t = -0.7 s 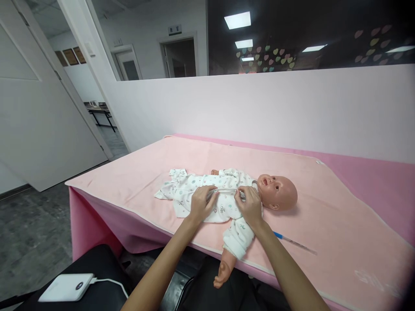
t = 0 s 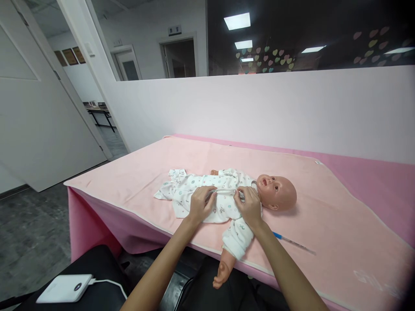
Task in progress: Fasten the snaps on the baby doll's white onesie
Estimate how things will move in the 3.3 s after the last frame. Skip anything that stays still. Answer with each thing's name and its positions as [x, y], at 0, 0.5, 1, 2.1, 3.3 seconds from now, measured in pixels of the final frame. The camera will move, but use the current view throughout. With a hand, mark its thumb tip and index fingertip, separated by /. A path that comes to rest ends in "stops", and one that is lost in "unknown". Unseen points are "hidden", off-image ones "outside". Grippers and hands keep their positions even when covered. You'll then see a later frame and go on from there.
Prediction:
left hand: [215, 194]/[217, 190] [215, 194]/[216, 192] [215, 196]/[218, 194] [212, 195]/[218, 190] [209, 195]/[208, 195]

